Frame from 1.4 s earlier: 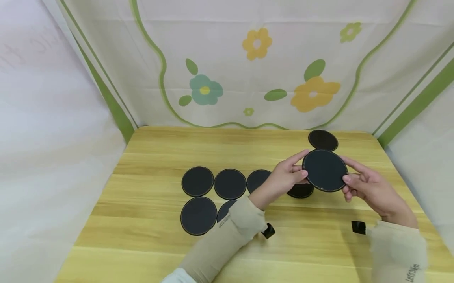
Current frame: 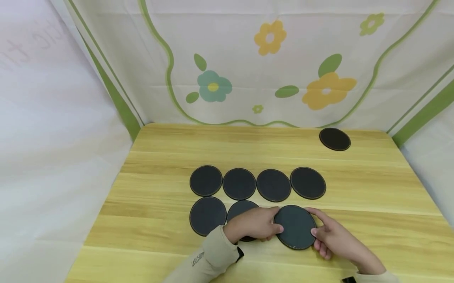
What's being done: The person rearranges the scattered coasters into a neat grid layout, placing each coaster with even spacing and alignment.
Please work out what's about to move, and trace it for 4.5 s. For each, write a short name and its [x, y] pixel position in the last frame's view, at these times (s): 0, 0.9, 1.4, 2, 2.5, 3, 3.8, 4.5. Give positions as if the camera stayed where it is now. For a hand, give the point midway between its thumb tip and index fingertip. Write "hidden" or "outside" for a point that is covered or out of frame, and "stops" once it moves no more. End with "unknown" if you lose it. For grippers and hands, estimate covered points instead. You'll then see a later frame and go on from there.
round dark green-black coaster: [295, 227] [284, 223] stops
round brown-black coaster: [335, 139] [335, 139] [335, 139] [335, 139] [351, 159] [359, 177] [365, 205] [362, 219]
left hand: [285, 219] [281, 219] [279, 220] [279, 219] [280, 220] [298, 220] [354, 217] [355, 217]
right hand: [308, 221] [295, 220] [303, 200] [343, 154] [359, 173] [366, 177] [368, 203] [371, 214]

